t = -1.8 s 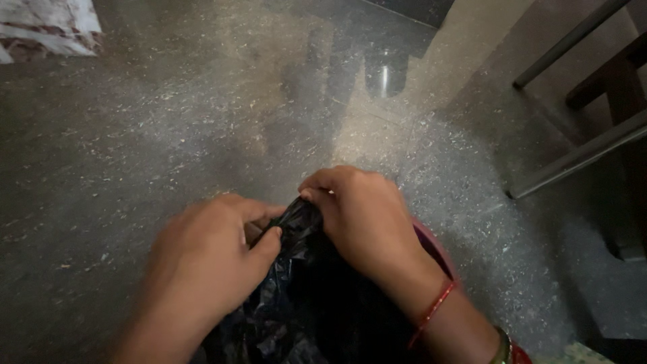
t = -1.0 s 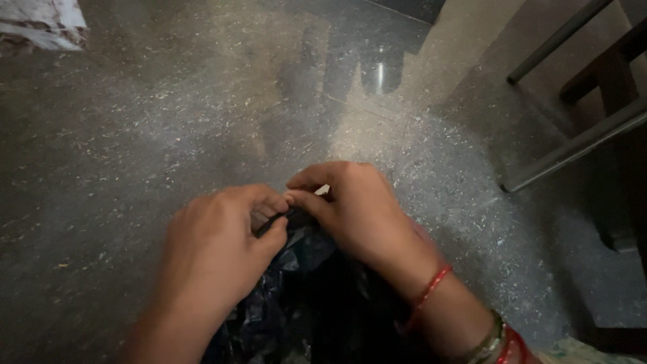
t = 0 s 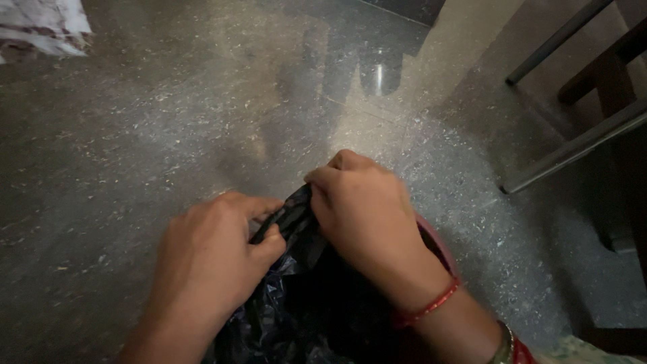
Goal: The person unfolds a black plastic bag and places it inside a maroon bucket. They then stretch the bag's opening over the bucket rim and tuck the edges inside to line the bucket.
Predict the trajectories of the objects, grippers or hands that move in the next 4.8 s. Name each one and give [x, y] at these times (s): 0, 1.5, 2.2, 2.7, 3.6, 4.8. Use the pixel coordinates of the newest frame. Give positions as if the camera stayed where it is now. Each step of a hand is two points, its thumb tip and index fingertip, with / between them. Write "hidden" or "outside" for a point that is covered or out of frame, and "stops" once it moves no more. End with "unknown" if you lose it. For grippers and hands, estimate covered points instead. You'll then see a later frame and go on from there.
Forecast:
black plastic bag: [298, 293] [336, 305] [346, 314] [352, 316] [359, 322] [365, 314]
maroon bucket: [364, 313] [388, 337] [400, 353] [403, 356] [407, 361] [408, 342]
left hand: [280, 235]/[276, 211] [309, 214]/[311, 193] [339, 200]/[338, 192] [359, 209]/[339, 196] [357, 212]/[355, 202] [328, 218]/[328, 203]
right hand: [318, 188]/[311, 179] [338, 185]/[334, 180] [383, 213]/[366, 200] [382, 197]/[371, 189] [373, 198]/[366, 193] [374, 214]/[364, 206]

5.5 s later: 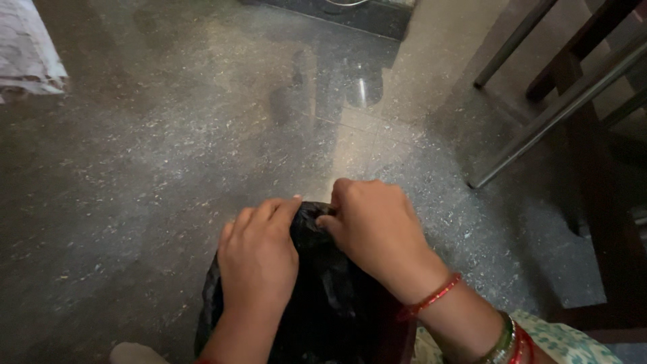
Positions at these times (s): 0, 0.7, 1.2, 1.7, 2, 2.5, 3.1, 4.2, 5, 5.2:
black plastic bag: [313, 293] [315, 291] [318, 291] [321, 291] [321, 289] [321, 287] [322, 291] [296, 297] [308, 295] [309, 295]
maroon bucket: [339, 308] [336, 305] [337, 305] [336, 304] [336, 304] [336, 306] [333, 306] [319, 311] [325, 306] [326, 306]
left hand: [282, 223]/[294, 198] [279, 226]/[289, 200] [277, 225]/[288, 199] [278, 227]/[287, 199] [277, 225]/[288, 199] [277, 225]/[289, 199] [296, 229]/[311, 201] [243, 236]/[247, 213] [296, 203]/[299, 195] [290, 205]/[289, 198]
right hand: [319, 222]/[339, 211] [331, 197]/[332, 199] [313, 230]/[351, 214] [314, 235]/[351, 216] [339, 226]/[352, 211] [359, 203]/[347, 192] [347, 207]/[345, 200] [320, 207]/[344, 210] [322, 210]/[325, 200] [316, 214]/[327, 200]

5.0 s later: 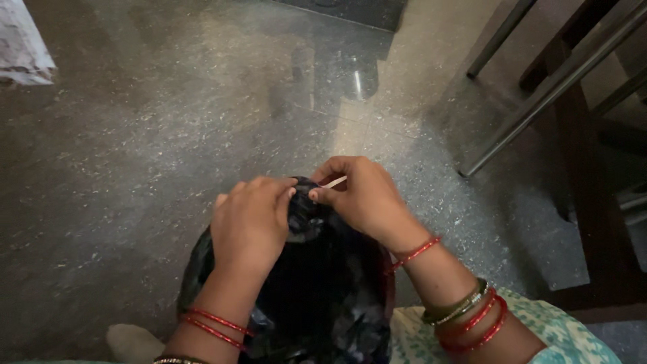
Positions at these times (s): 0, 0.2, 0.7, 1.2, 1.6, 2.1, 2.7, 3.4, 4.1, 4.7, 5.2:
black plastic bag: [301, 278] [303, 278] [307, 277] [307, 276] [307, 275] [311, 273] [312, 272] [312, 276] [301, 281] [289, 284] [284, 287]
maroon bucket: [318, 288] [319, 288] [319, 290] [318, 289] [317, 288] [318, 286] [319, 285] [319, 289] [311, 295] [302, 297] [300, 300]
left hand: [289, 190]/[292, 183] [283, 192]/[282, 186] [276, 196]/[271, 189] [275, 193]/[270, 187] [273, 194]/[270, 187] [274, 194]/[270, 189] [274, 197]/[269, 192] [270, 198]/[268, 192] [287, 201]/[298, 188] [272, 197]/[274, 190] [287, 196]/[288, 193]
right hand: [314, 197]/[318, 188] [308, 201]/[319, 187] [320, 183]/[321, 180] [321, 191]/[323, 187] [332, 191]/[333, 182] [332, 191]/[342, 186] [305, 181]/[306, 184] [330, 185]/[327, 183] [318, 194]/[314, 189] [315, 194]/[313, 191] [307, 199]/[306, 190]

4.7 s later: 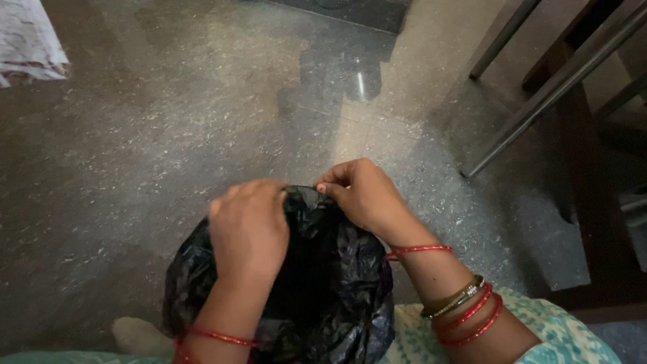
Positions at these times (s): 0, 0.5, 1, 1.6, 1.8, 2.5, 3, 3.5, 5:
left hand: [280, 193]/[282, 186] [295, 192]/[296, 189] [272, 193]/[271, 187] [318, 197]/[319, 192] [313, 193]/[316, 189] [265, 188]/[266, 185] [248, 188]/[244, 189] [250, 188]/[245, 189] [281, 191]/[276, 178]
right hand: [322, 190]/[320, 187] [314, 195]/[313, 186] [327, 191]/[329, 182] [334, 193]/[336, 189] [330, 193]/[333, 189] [330, 184]/[333, 184] [327, 171]/[345, 194] [330, 167]/[346, 189] [300, 192]/[292, 178]

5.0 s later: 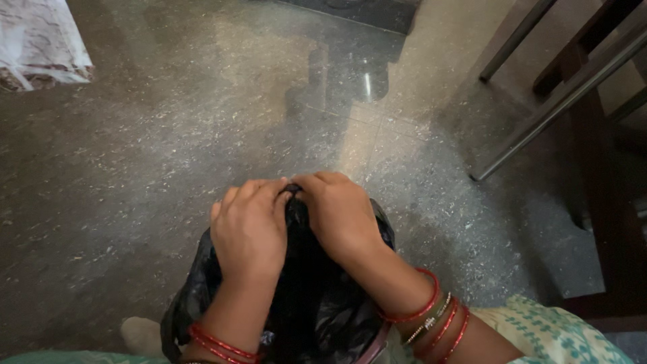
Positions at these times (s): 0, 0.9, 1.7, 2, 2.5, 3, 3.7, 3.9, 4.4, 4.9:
left hand: [286, 193]/[281, 180] [286, 192]/[281, 185] [283, 196]/[289, 179] [289, 197]/[293, 173] [286, 198]/[291, 176] [281, 197]/[287, 174] [292, 198]/[296, 177] [298, 197]/[301, 179] [301, 197]/[299, 179] [288, 188]/[289, 176]
right hand: [304, 195]/[297, 181] [309, 198]/[302, 179] [319, 205]/[302, 182] [319, 204]/[301, 181] [323, 199]/[308, 178] [322, 202]/[311, 182] [328, 205]/[309, 183] [326, 205]/[308, 188] [319, 200]/[306, 185] [317, 198]/[322, 192]

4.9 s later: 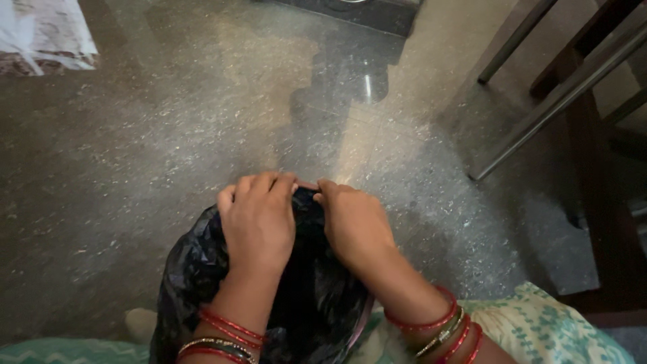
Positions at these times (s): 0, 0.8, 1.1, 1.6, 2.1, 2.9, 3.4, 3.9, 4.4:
maroon bucket: [303, 293] [301, 291] [303, 290] [304, 291] [328, 291] [304, 288] stops
left hand: [290, 188]/[292, 176] [273, 190]/[278, 181] [282, 195]/[291, 171] [282, 193]/[290, 179] [264, 193]/[271, 177] [246, 197]/[249, 190] [246, 205]/[246, 193] [286, 180]/[283, 174] [283, 183]/[279, 176]
right hand: [319, 198]/[324, 192] [309, 198]/[325, 204] [307, 197]/[315, 197] [312, 200]/[327, 187] [306, 198]/[322, 187] [312, 194]/[321, 188] [305, 192]/[307, 186] [300, 209]/[315, 192] [309, 201]/[314, 196]

